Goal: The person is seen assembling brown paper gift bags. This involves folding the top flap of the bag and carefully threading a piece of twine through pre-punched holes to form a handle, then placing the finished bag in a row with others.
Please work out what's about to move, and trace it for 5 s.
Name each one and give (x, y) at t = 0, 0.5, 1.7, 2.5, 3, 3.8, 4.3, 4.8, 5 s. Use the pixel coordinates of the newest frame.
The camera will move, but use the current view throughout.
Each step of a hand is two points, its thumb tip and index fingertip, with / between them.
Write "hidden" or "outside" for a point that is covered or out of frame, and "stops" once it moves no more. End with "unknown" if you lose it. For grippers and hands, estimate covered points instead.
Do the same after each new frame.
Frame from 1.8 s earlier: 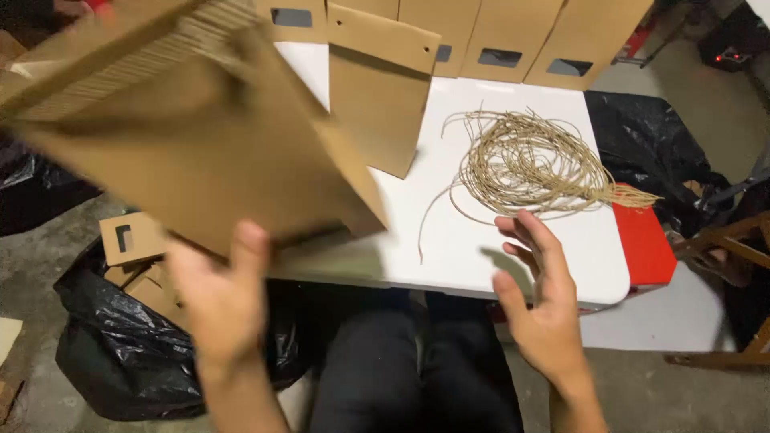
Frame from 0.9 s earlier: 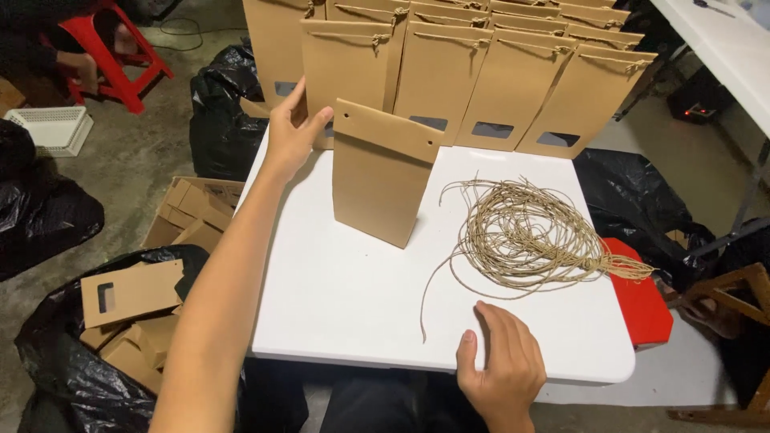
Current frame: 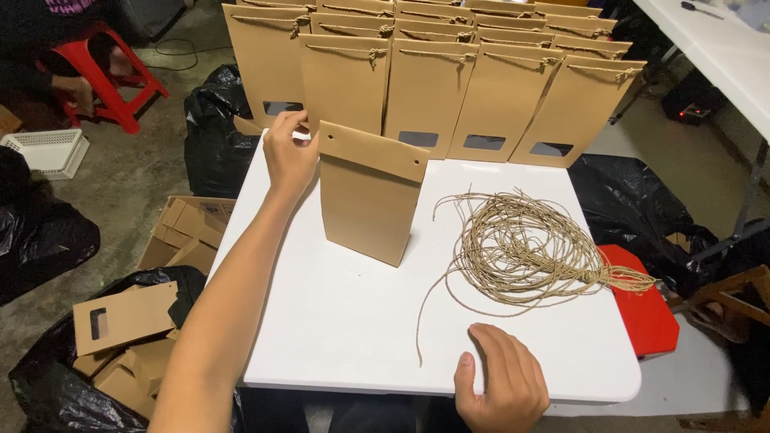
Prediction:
brown paper window bag with knotted twine handle: (344, 96) (333, 91) (346, 78) (349, 80) (348, 83) (346, 83) (358, 97) stops
single strand of twine: (442, 279) (442, 279) (442, 279) (442, 279) (442, 279) (442, 279) (442, 279) (442, 279) (430, 253)
left hand: (325, 126)/(318, 112) (325, 127)/(311, 113) (329, 123)/(310, 111) (338, 128)/(309, 107) (310, 137)/(303, 110) (316, 138)/(303, 110) (315, 146)/(288, 105) (262, 142)/(249, 121) (267, 142)/(255, 126)
right hand: (472, 350)/(474, 330) (430, 187)/(430, 189) (397, 171)/(398, 153) (398, 169)/(395, 161) (394, 168)/(399, 167) (397, 170)/(401, 168) (429, 162)/(424, 149) (428, 342)/(402, 329) (409, 314)/(410, 322)

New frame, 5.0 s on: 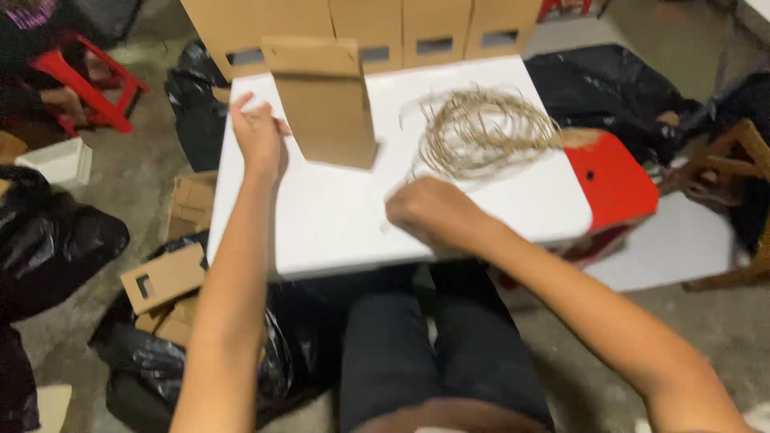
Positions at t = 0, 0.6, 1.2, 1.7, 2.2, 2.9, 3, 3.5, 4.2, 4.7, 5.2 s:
brown paper bag with folded, punched flap: (325, 105) (325, 105) (325, 105) (374, 131) (387, 110) (402, 114) (397, 118) (395, 125) (366, 197) (360, 190) (364, 189)
single strand of twine: (411, 176) (488, 84) (490, 247) (443, 234) (411, 197) (405, 203) (394, 210) (388, 206) (305, 183) (315, 182) (293, 137)
left hand: (265, 105)/(253, 93) (395, 73)/(313, 48) (321, 73)/(291, 52) (352, 84)/(350, 94) (367, 89)/(371, 96) (380, 122)/(365, 100) (379, 118)/(365, 97) (384, 125)/(371, 105) (348, 114)/(359, 111) (341, 118)/(352, 110) (360, 131)/(377, 125)
right hand: (397, 220)/(399, 226) (459, 37)/(467, 54) (413, 78)/(421, 92) (362, 83)/(375, 87) (374, 82)/(374, 84) (368, 113)/(371, 83) (364, 120)/(384, 78) (380, 153)/(392, 99) (363, 123)/(361, 121) (457, 56)/(455, 72) (392, 96)/(389, 86)

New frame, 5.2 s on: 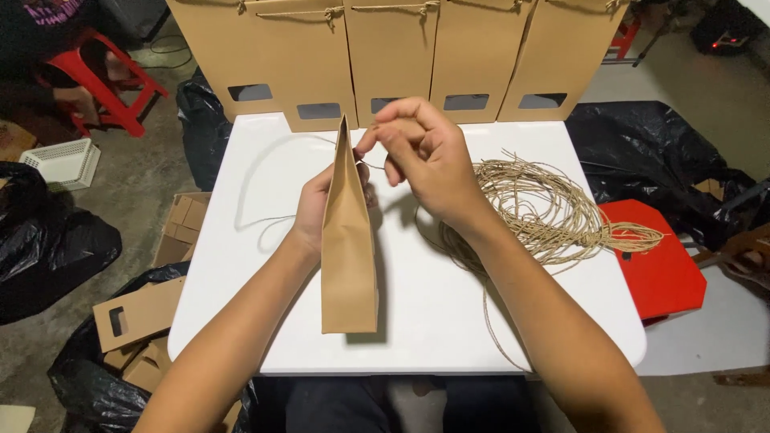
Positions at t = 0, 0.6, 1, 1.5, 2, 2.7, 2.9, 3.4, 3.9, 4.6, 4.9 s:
brown paper bag with folded, punched flap: (348, 231) (354, 234) (359, 235) (371, 236) (370, 231) (371, 225) (373, 226) (382, 223) (379, 215) (369, 194) (349, 165)
single strand of twine: (247, 180) (282, 170) (285, 167) (289, 164) (285, 159) (280, 154) (278, 155) (303, 161) (313, 153) (407, 104) (391, 83)
left hand: (346, 160)/(367, 154) (359, 165)/(381, 164) (366, 157)/(387, 160) (367, 157)/(388, 164) (362, 160)/(379, 173) (356, 153)/(381, 157) (357, 154)/(381, 155) (359, 153)/(382, 161) (350, 149)/(369, 155) (310, 135)/(320, 144) (276, 122)/(296, 130)
right hand: (380, 131)/(377, 116) (368, 138)/(365, 134) (376, 136)/(378, 126) (386, 137)/(384, 114) (407, 150)/(388, 102) (386, 130)/(387, 99) (386, 139)/(373, 110) (487, 69)/(472, 74) (517, 74)/(500, 75) (517, 79)/(501, 81) (495, 100)/(517, 68)

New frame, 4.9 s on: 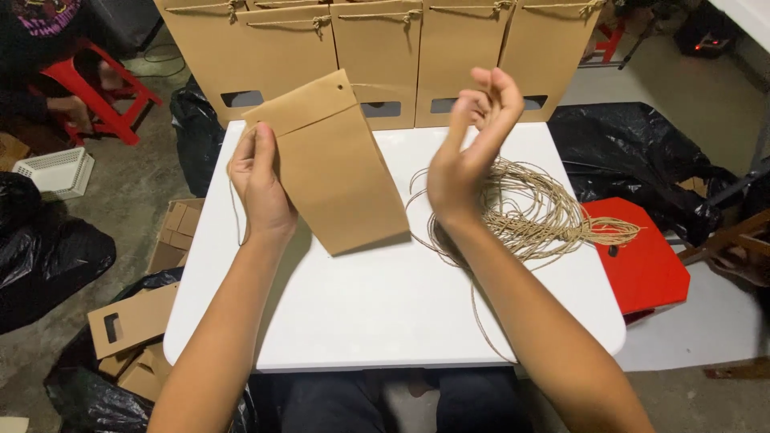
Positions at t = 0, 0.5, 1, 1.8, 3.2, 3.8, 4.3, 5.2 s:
brown paper bag with folded, punched flap: (331, 165) (317, 157) (292, 142) (283, 136) (304, 140) (287, 140) (312, 148) (341, 157)
single strand of twine: (373, 88) (223, 235) (318, 213) (313, 205) (351, 219) (366, 153) (353, 233) (360, 261)
left hand: (263, 126)/(282, 134) (313, 159)/(313, 138) (289, 140)/(295, 121) (263, 132)/(268, 113) (295, 145)/(304, 122) (258, 146)/(268, 122) (286, 147)/(292, 131) (333, 167)/(337, 149)
right hand: (469, 102)/(489, 72) (284, 254)/(247, 256) (289, 319)/(299, 297) (480, 78)/(457, 104) (283, 309)/(259, 298) (489, 91)/(479, 83) (395, 138)/(377, 105) (387, 139)/(383, 134)

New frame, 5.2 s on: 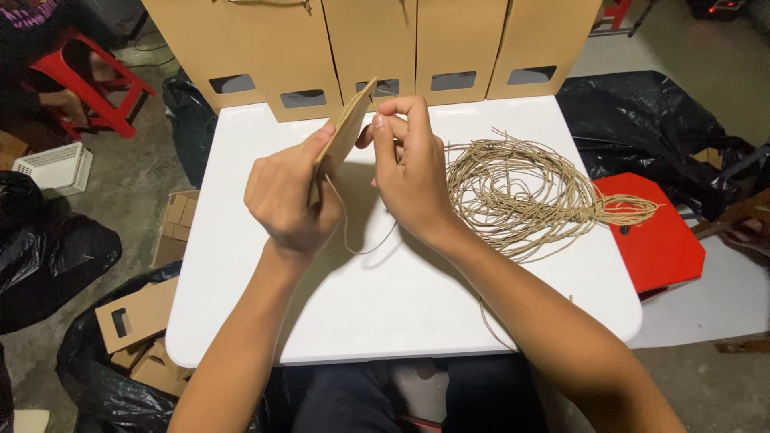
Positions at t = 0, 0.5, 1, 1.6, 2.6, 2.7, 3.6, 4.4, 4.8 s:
brown paper bag with folded, punched flap: (337, 142) (343, 147) (338, 148) (352, 154) (354, 227) stops
single strand of twine: (361, 251) (377, 265) (369, 233) (366, 191) (422, 253) (419, 253) (425, 245) stops
left hand: (327, 154)/(331, 133) (359, 175)/(370, 157) (294, 154)/(316, 140) (316, 160)/(320, 141) (363, 152)/(363, 134) (359, 152)/(363, 140) (363, 129)/(370, 124) (357, 144)/(364, 139) (358, 146)/(362, 138)
right hand: (384, 121)/(381, 115) (414, 92)/(386, 89) (423, 82)/(418, 89) (510, 71)/(501, 68) (370, 153)/(352, 104) (370, 151)/(346, 109) (375, 143)/(354, 116) (375, 158)/(353, 120) (373, 158)/(354, 107)

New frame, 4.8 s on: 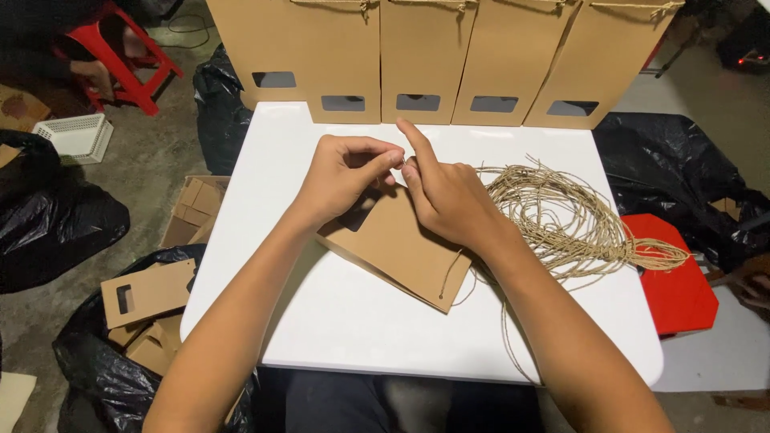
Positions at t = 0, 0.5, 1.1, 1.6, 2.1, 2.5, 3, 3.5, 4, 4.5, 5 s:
single strand of twine: (454, 262) (453, 264) (446, 253) (435, 245) (440, 242) (437, 246) (433, 242) (435, 243) (442, 249) stops
left hand: (401, 160)/(404, 153) (405, 170)/(410, 165) (376, 125)/(385, 120) (395, 152)/(397, 154) (398, 146)/(406, 145) (392, 142)/(401, 136) (396, 161)/(394, 127) (401, 165)/(402, 129) (390, 142)/(399, 138) (407, 167)/(410, 151) (406, 169)/(412, 150)
right hand: (412, 174)/(400, 121) (414, 176)/(392, 129) (408, 159)/(409, 161) (408, 163)/(400, 160) (401, 157)/(393, 144) (400, 161)/(395, 159) (409, 155)/(398, 162) (405, 159)/(404, 157) (407, 160)/(415, 162) (413, 156)/(416, 159) (413, 154)/(417, 153)

